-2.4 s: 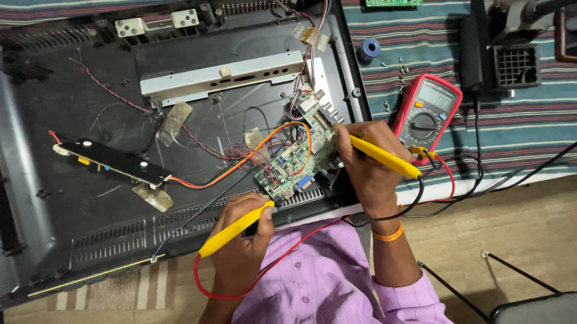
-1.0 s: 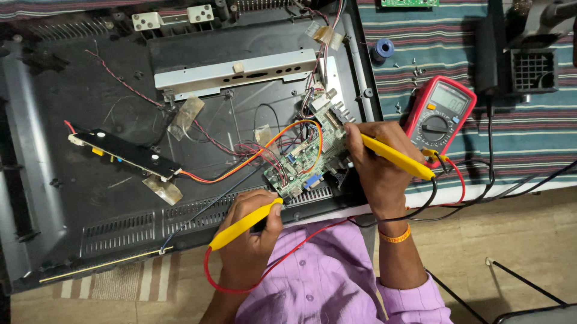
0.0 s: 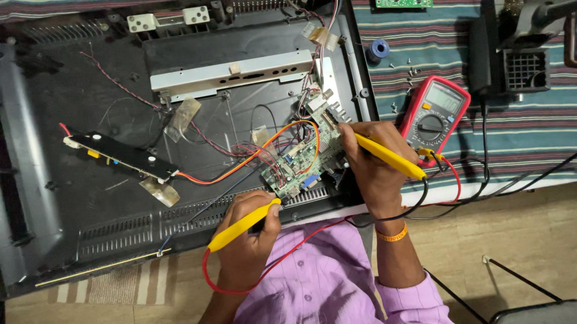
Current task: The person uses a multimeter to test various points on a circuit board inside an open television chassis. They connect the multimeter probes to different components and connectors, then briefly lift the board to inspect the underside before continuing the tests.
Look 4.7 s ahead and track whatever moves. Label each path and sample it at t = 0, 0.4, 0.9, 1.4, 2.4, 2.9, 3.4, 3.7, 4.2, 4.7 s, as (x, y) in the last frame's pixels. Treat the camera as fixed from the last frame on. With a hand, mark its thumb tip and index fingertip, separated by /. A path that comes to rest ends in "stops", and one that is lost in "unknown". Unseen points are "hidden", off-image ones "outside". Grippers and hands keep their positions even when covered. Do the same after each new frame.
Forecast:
yellow probe with black lead: (389, 157) (397, 154) (386, 143) (384, 142) (370, 169) (364, 166) (363, 170) (365, 172) (368, 175) (376, 181)
right hand: (343, 126)/(353, 130) (347, 121)/(355, 125) (336, 121)/(348, 117) (336, 121)/(347, 117) (343, 141)/(351, 138) (339, 141)/(346, 137) (341, 144)/(350, 138) (342, 146)/(350, 139) (346, 147)/(354, 144) (353, 151)/(360, 148)

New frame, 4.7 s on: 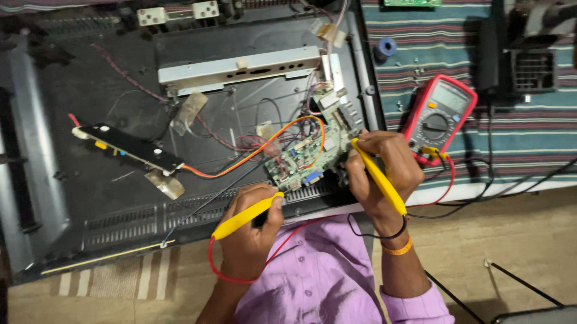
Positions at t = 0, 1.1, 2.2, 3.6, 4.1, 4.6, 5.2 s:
yellow probe with black lead: (380, 178) (386, 172) (369, 166) (374, 190) (374, 191) (380, 186) (373, 188)
right hand: (358, 148)/(365, 145) (340, 162)/(344, 158) (327, 159)/(332, 155) (331, 167)/(338, 168) (334, 169)/(338, 168) (339, 163)/(345, 162) (335, 161)/(339, 161)

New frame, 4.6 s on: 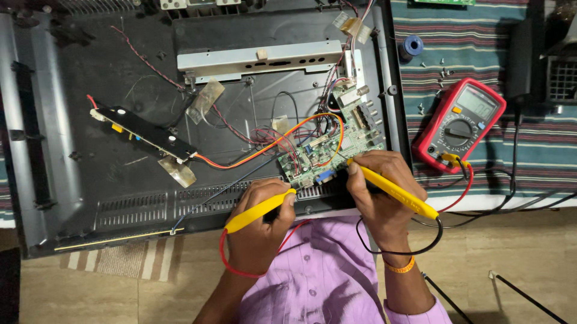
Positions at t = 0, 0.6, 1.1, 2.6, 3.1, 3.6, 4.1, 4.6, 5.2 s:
yellow probe with black lead: (395, 191) (387, 192) (382, 193) (373, 204) (367, 206) (370, 206) (372, 206) (376, 206) (394, 197)
right hand: (354, 163)/(360, 163) (350, 161)/(355, 161) (348, 162)/(354, 162) (341, 169)/(346, 166) (337, 170)/(344, 167) (339, 171)/(344, 167) (339, 172)/(345, 168) (342, 170)/(348, 170) (355, 167)/(363, 166)

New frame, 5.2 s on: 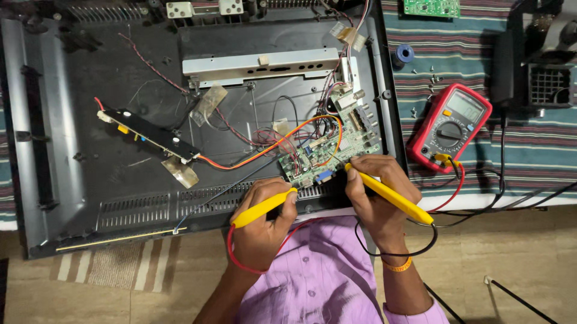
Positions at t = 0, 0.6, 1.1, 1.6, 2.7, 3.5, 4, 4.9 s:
yellow probe with black lead: (390, 194) (399, 193) (418, 172) (401, 168) (401, 184) (396, 181) (397, 178) (401, 179)
right hand: (353, 166)/(361, 166) (361, 166)/(366, 164) (382, 143)/(389, 139) (368, 141)/(375, 140) (371, 150)/(378, 154) (366, 147)/(375, 149) stops

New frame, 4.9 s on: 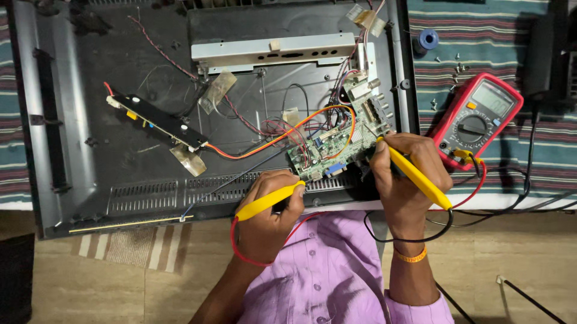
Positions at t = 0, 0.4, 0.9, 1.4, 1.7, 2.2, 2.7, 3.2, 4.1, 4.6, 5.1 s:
yellow probe with black lead: (416, 176) (417, 182) (409, 180) (402, 184) (411, 181) (404, 189) (387, 199) (391, 191) (455, 192) (454, 192) (448, 192)
right hand: (382, 142)/(391, 142) (374, 154)/(383, 156) (365, 155)/(373, 157) (361, 160)/(370, 160) (367, 157)/(372, 157) (361, 162)/(369, 162) (350, 164)/(358, 164) (352, 161)/(363, 161) (412, 158)/(415, 162) (414, 155)/(417, 158) (409, 156)/(412, 159)

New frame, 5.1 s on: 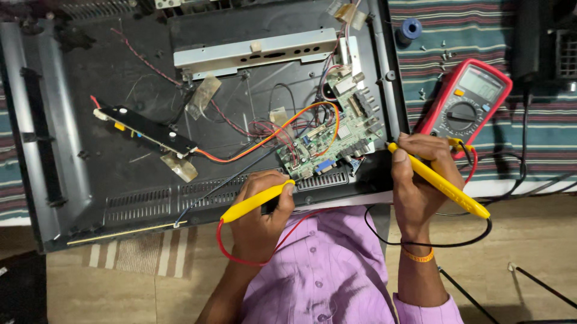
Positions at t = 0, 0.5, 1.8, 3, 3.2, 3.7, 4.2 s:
yellow probe with black lead: (439, 182) (439, 182) (373, 224) (367, 203) (391, 208) (420, 119) (420, 119)
yellow probe with red lead: (256, 201) (260, 200) (262, 200) (267, 198) (265, 199) (242, 200) (231, 184)
orange and yellow wire bundle: (279, 131) (279, 131) (271, 145) (279, 137) stops
left hand: (290, 187)/(281, 179) (291, 188)/(283, 180) (291, 187)/(283, 178) (294, 186)/(286, 180) (293, 186)/(284, 179) (277, 187)/(272, 177) (257, 179)/(247, 172)
right hand: (399, 148)/(402, 151) (399, 148)/(403, 151) (331, 198)/(337, 191) (342, 171)/(341, 163) (368, 173)/(369, 165) (470, 121)/(468, 92) outside

